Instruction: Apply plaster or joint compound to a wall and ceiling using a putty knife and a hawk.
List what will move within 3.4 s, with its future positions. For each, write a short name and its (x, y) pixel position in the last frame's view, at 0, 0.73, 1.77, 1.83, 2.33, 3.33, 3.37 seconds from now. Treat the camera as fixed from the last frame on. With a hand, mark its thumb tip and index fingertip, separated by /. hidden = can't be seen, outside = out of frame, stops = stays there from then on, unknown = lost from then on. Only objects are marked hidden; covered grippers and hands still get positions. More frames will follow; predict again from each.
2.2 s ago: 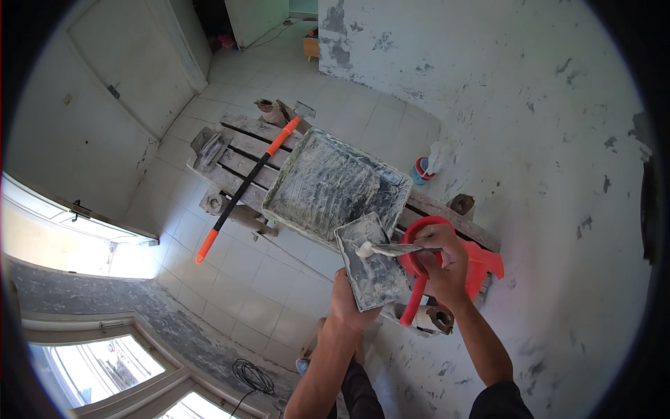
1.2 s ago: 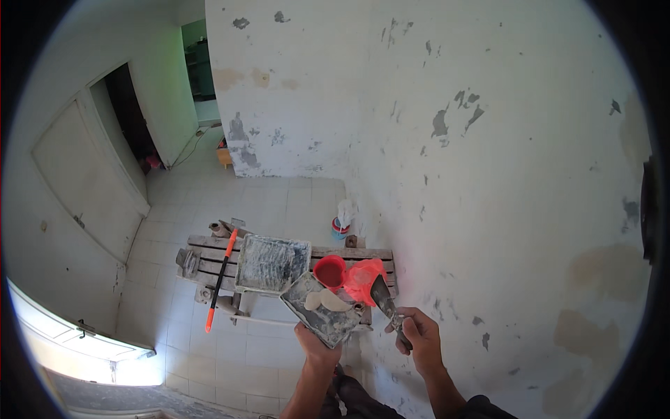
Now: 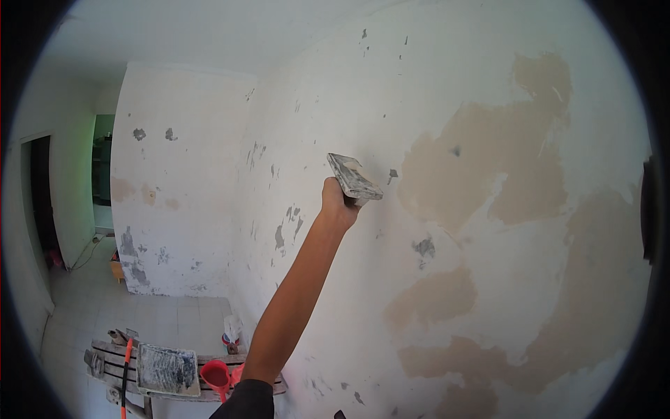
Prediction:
rectangular plastering trowel: (355, 177) (385, 117) (391, 114) (400, 111) (371, 35) (383, 29) (375, 37)
left hand: (345, 177)/(357, 165) (368, 109)/(375, 115) (377, 98)/(374, 108) (388, 95)/(380, 104) (358, 18)/(361, 34) (376, 18)/(392, 24) (360, 25)/(376, 35)

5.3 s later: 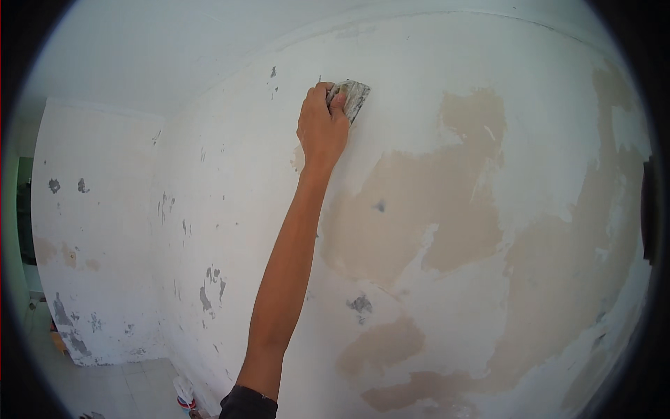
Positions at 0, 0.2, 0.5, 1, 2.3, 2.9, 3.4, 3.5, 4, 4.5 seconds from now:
rectangular plastering trowel: (351, 98) (452, 121) (464, 133) (485, 131) (441, 115) (386, 117) (428, 101) (440, 112) (385, 114) (383, 132)
left hand: (423, 97)/(418, 94) (444, 117)/(439, 111) (456, 137)/(453, 132) (460, 129)/(459, 124) (411, 95)/(395, 103) (382, 102)/(382, 106) (418, 95)/(415, 93) (431, 106)/(427, 104) (374, 88)/(386, 96) (379, 120)/(377, 123)

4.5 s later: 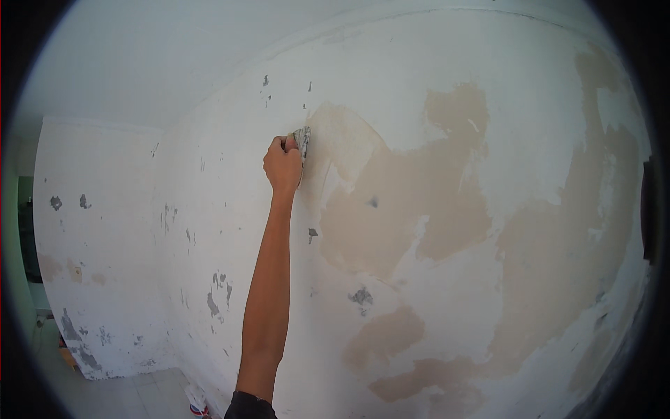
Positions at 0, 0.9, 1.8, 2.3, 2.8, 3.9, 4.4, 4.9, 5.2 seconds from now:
rectangular plastering trowel: (301, 150) (324, 110) (307, 169) (311, 143) (332, 137) (287, 151) (303, 162) (263, 191) (293, 175)
left hand: (295, 140)/(296, 143) (315, 94)/(312, 104) (298, 153)/(296, 160) (305, 127)/(300, 133) (320, 117)/(314, 121) (276, 132)/(278, 138) (294, 151)/(295, 153) (256, 176)/(261, 178) (285, 173)/(284, 173)

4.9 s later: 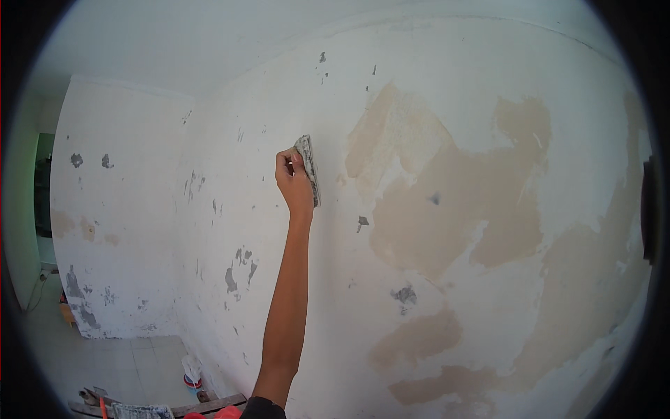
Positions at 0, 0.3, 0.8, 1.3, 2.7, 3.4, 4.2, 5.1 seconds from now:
rectangular plastering trowel: (308, 169) (342, 157) (317, 183) (355, 150) (240, 404) outside outside (261, 415)
left hand: (302, 152)/(307, 154) (334, 153)/(332, 154) (303, 163)/(313, 174) (340, 133)/(343, 144) (219, 403)/(226, 390) outside outside (250, 412)/(255, 399)

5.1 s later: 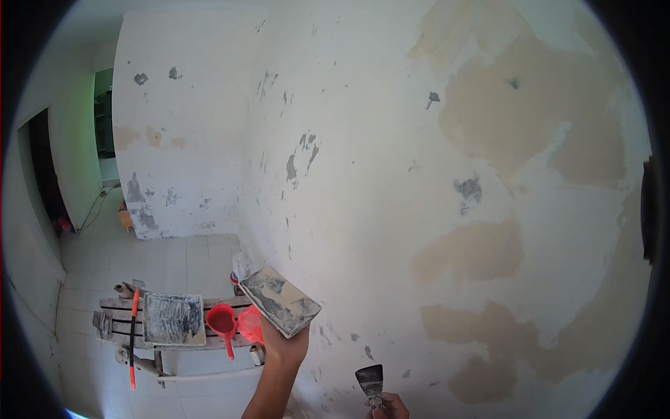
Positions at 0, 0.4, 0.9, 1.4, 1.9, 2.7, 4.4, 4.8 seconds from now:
rectangular plastering trowel: (281, 301) (367, 98) (415, 47) (461, 8) (407, 42) outside outside (350, 175)
black-handled putty knife: (373, 392) (379, 383) hidden hidden hidden hidden hidden (457, 277)
left hand: (270, 294)/(281, 281) (352, 100)/(364, 85) (397, 35)/(407, 40) outside (393, 28)/(408, 34) outside outside (355, 158)/(369, 151)
right hand: (378, 407)/(377, 394) (382, 411)/(381, 403) (362, 408)/(365, 398) (371, 398)/(373, 389) (369, 398)/(374, 390) (376, 407)/(382, 392) (376, 398)/(379, 386) (457, 308)/(462, 292)

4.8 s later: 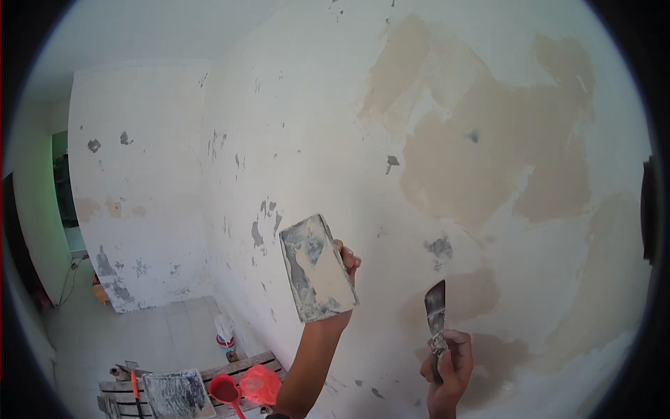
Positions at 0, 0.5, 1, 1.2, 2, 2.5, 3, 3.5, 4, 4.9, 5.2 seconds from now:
rectangular plastering trowel: (318, 268) (310, 389) outside (336, 416) (451, 60) (398, 33) (342, 112) (390, 41) (404, 29) (370, 249) (418, 361)
black-handled putty knife: (437, 327) (296, 354) (275, 408) (286, 414) hidden hidden hidden hidden hidden (303, 380) (335, 411)
left hand: (319, 253)/(331, 239) (292, 383)/(309, 369) outside/(310, 411) outside/(315, 415) (298, 407)/(305, 409) (293, 409)/(297, 409) (294, 407)/(297, 407) (283, 405)/(286, 405) (284, 401)/(290, 401) (298, 389)/(301, 380) outside/(325, 410)
right hand: (443, 353)/(444, 336) (322, 392)/(324, 380) outside/(329, 415) outside/(348, 408) (464, 52)/(466, 59) (399, 24)/(411, 23) (349, 96)/(361, 96) (397, 44)/(406, 40) (401, 20)/(412, 24) (386, 249)/(372, 224) (433, 364)/(419, 344)

